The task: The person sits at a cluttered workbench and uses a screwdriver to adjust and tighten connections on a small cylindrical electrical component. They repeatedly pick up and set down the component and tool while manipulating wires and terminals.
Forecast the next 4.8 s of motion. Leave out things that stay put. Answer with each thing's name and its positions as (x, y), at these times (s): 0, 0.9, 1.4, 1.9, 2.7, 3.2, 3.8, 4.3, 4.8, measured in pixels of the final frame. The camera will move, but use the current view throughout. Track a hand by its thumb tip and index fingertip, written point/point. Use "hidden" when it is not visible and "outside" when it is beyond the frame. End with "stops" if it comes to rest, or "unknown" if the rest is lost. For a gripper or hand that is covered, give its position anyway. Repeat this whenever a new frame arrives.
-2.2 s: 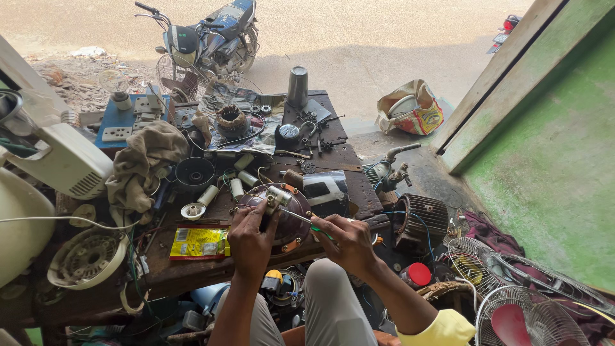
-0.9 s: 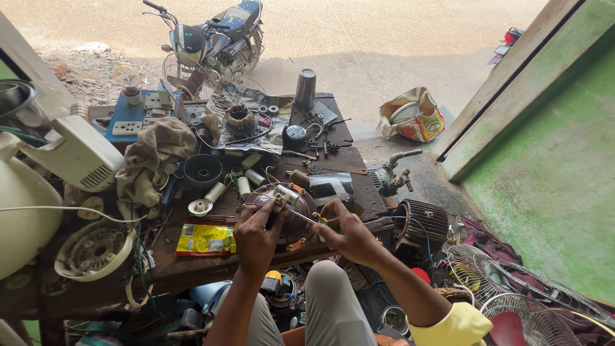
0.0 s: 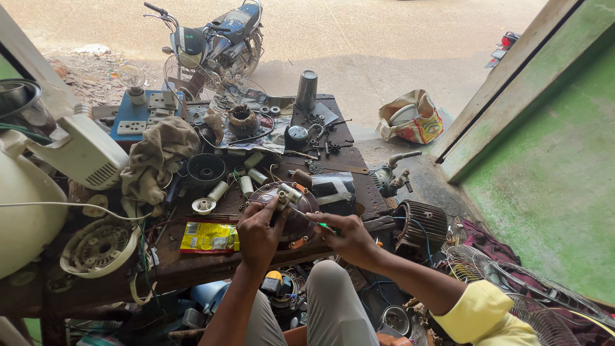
right hand: (319, 236)/(308, 215) (324, 229)/(316, 223) (322, 230)/(314, 218) (328, 237)/(316, 219) (326, 240)/(316, 222) (321, 236)/(311, 220) (322, 237)/(313, 220) (315, 237)/(310, 219) (318, 228)/(318, 224)

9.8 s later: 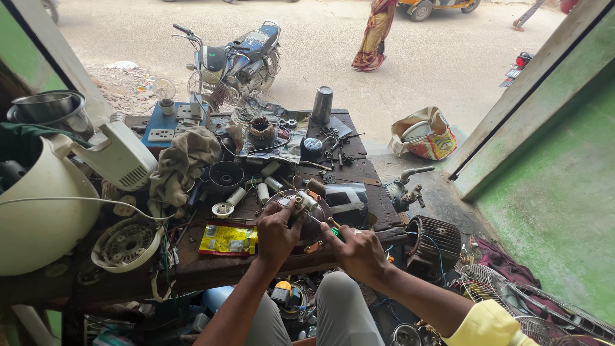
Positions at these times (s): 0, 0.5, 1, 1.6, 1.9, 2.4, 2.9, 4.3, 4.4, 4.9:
short green-handled screwdriver: (329, 228) (331, 225) (328, 223) (343, 220) (369, 194) (383, 181) stops
long yellow-shaft screwdriver with green handle: hidden hidden hidden (337, 227) (337, 227) (337, 225) (365, 219) (326, 267) (328, 271) (369, 252)
left hand: (301, 215)/(293, 197) (302, 215)/(294, 198) (300, 213)/(292, 197) (301, 216)/(292, 197) (300, 216)/(291, 207) (300, 216)/(290, 205) (310, 228)/(296, 218) (304, 275)/(313, 260) (308, 276)/(321, 264) (321, 233)/(308, 215)
right hand: (335, 244)/(323, 221) (332, 230)/(334, 224) (332, 236)/(324, 218) (337, 221)/(333, 216) (365, 200)/(367, 188) (348, 250)/(345, 228) (391, 262)/(387, 247) (382, 288)/(377, 269) (378, 291)/(373, 277) (405, 294)/(399, 273)

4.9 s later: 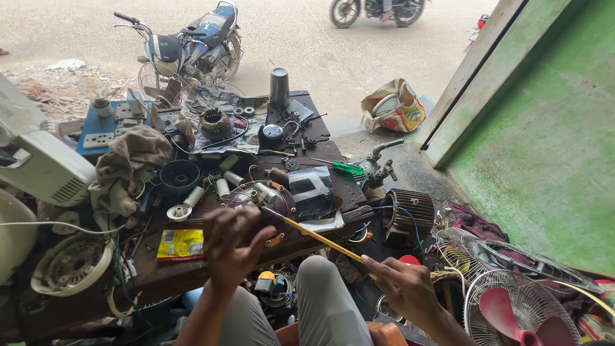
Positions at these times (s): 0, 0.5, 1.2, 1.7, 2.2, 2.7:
left hand: (276, 228)/(258, 211) (261, 209)/(253, 190) stops

